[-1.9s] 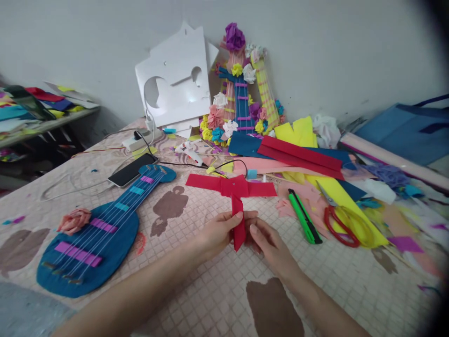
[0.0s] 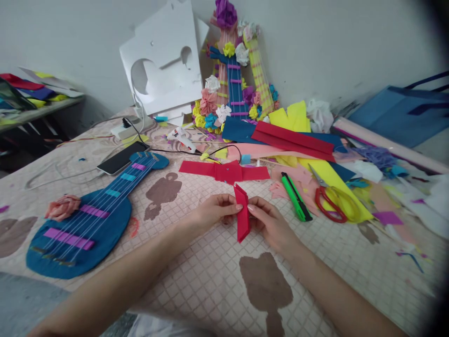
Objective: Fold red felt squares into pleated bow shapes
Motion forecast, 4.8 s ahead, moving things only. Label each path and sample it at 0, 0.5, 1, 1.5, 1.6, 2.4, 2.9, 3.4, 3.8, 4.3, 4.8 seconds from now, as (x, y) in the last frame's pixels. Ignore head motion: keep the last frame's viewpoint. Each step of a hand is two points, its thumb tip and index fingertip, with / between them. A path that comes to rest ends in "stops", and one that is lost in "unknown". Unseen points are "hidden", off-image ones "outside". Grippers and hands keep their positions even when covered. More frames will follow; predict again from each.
left hand: (245, 208)/(240, 209) (243, 209)/(239, 209) (243, 218)/(240, 217) (242, 209)/(234, 204) (243, 210)/(232, 207) (244, 217)/(235, 210) (239, 206)/(235, 209) (243, 212)/(240, 215) (241, 209)/(237, 216) (240, 209)/(230, 200) (238, 203)/(231, 206)
right hand: (247, 206)/(247, 208) (247, 206)/(247, 212) (247, 207)/(248, 216) (242, 210)/(246, 215) (242, 211)/(246, 215) (243, 211)/(246, 214) (247, 205)/(251, 211) (242, 210)/(245, 213) (239, 213)/(242, 216) (249, 204)/(254, 211) (247, 206)/(255, 215)

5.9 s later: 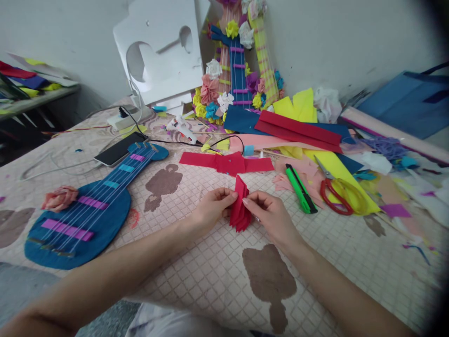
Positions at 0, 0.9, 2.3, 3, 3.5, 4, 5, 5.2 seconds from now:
bunch of small red felt pieces: (240, 205) (236, 202) (231, 198) (237, 197) (243, 202) (233, 206) (241, 202) (240, 202)
left hand: (241, 193)/(235, 199) (240, 191)/(236, 194) (234, 186)/(235, 188) (243, 192)/(242, 194) (231, 186)/(233, 187) (233, 186)/(234, 184) (247, 197)/(236, 204) (243, 195)/(234, 201)
right hand: (244, 199)/(245, 206) (247, 199)/(242, 194) (241, 206)/(235, 191) (244, 197)/(245, 193) (245, 204)/(241, 197) (234, 211)/(233, 205) (242, 202)/(242, 202) (245, 197)/(246, 204)

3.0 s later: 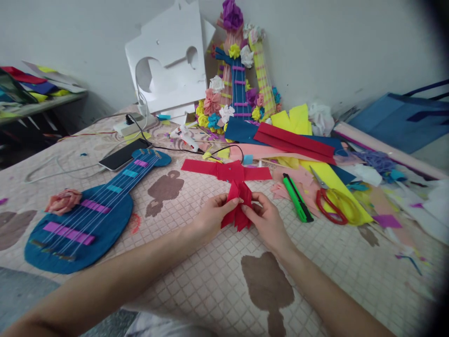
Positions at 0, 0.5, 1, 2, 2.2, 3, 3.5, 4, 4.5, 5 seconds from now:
bunch of small red felt pieces: (237, 204) (243, 209) (233, 212) (241, 209) (240, 209) (242, 209) (239, 207) (238, 208) (241, 211) (242, 212)
left hand: (243, 200)/(242, 201) (232, 193)/(233, 195) (233, 193)/(234, 191) (247, 204)/(236, 210) (243, 202)/(234, 208) (247, 207)/(237, 211) (245, 204)/(237, 208) (242, 202)/(235, 201) (243, 206)/(238, 203) (244, 204)/(239, 205)
right hand: (244, 204)/(245, 200) (245, 211)/(241, 204) (235, 218)/(233, 212) (242, 209)/(242, 209) (245, 204)/(246, 211) (246, 203)/(247, 208) (251, 200)/(244, 203) (253, 198)/(259, 206) (250, 203)/(258, 212) (249, 204)/(257, 212)

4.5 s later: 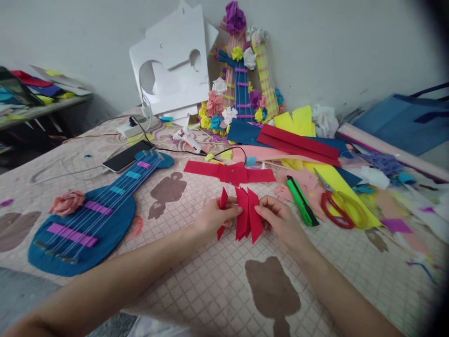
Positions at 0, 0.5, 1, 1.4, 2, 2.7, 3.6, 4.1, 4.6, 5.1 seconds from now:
left hand: (247, 209)/(242, 205) (248, 207)/(243, 208) (246, 207)/(242, 208) (245, 204)/(240, 205) (237, 198)/(232, 200) (244, 204)/(242, 203) (249, 209)/(247, 210) (247, 207)/(245, 207) (246, 204)/(241, 206) (251, 202)/(247, 207)
right hand: (254, 205)/(262, 215) (253, 207)/(261, 215) (255, 207)/(262, 215) (256, 211)/(264, 218) (254, 220)/(263, 226) (252, 214)/(258, 221) (252, 210)/(254, 209) (251, 213)/(247, 199) (246, 210)/(250, 209) (249, 208)/(249, 207)

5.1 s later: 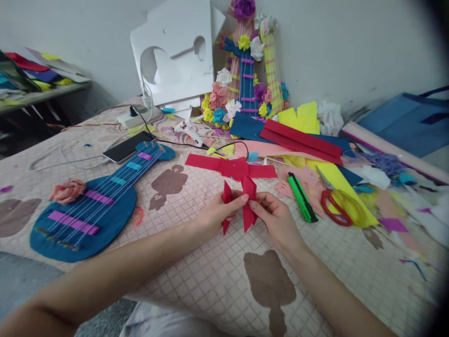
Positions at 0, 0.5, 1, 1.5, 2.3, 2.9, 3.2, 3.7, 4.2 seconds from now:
bunch of small red felt pieces: (248, 203) (238, 210) (239, 203) (240, 205) stops
left hand: (253, 197)/(248, 201) (248, 196)/(247, 204) (234, 189)/(240, 192) (248, 197)/(238, 205) (244, 195)/(237, 201) (249, 198)/(239, 205) (245, 197)/(240, 194) (245, 198)/(239, 198) (247, 199)/(240, 203)
right hand: (250, 202)/(250, 201) (242, 207)/(240, 208) (255, 197)/(254, 200) (250, 201)/(247, 206) (252, 199)/(254, 204) (247, 204)/(249, 209) (261, 196)/(263, 202) (256, 200)/(260, 207) (250, 205)/(252, 207)

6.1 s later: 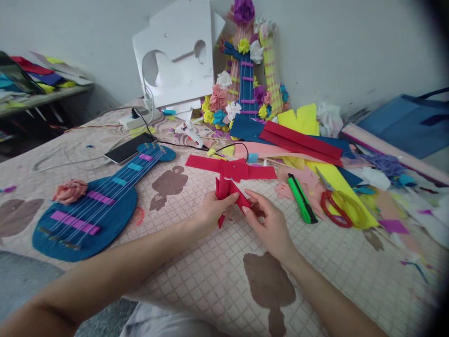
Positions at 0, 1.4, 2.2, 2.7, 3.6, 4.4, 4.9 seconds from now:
bunch of small red felt pieces: (232, 198) (235, 206) (241, 207) (245, 204) (245, 199) (245, 214) (238, 207)
left hand: (242, 194)/(233, 202) (239, 191)/(248, 193) (247, 197)/(249, 195) (249, 200)/(242, 206) (235, 204)/(246, 187) (234, 215)/(239, 218) (227, 211)/(233, 206)
right hand: (246, 208)/(242, 192) (244, 206)/(248, 210) (244, 208)/(247, 212) (250, 202)/(254, 206) (268, 192)/(254, 194) (249, 203)/(243, 195) (255, 208)/(253, 207)

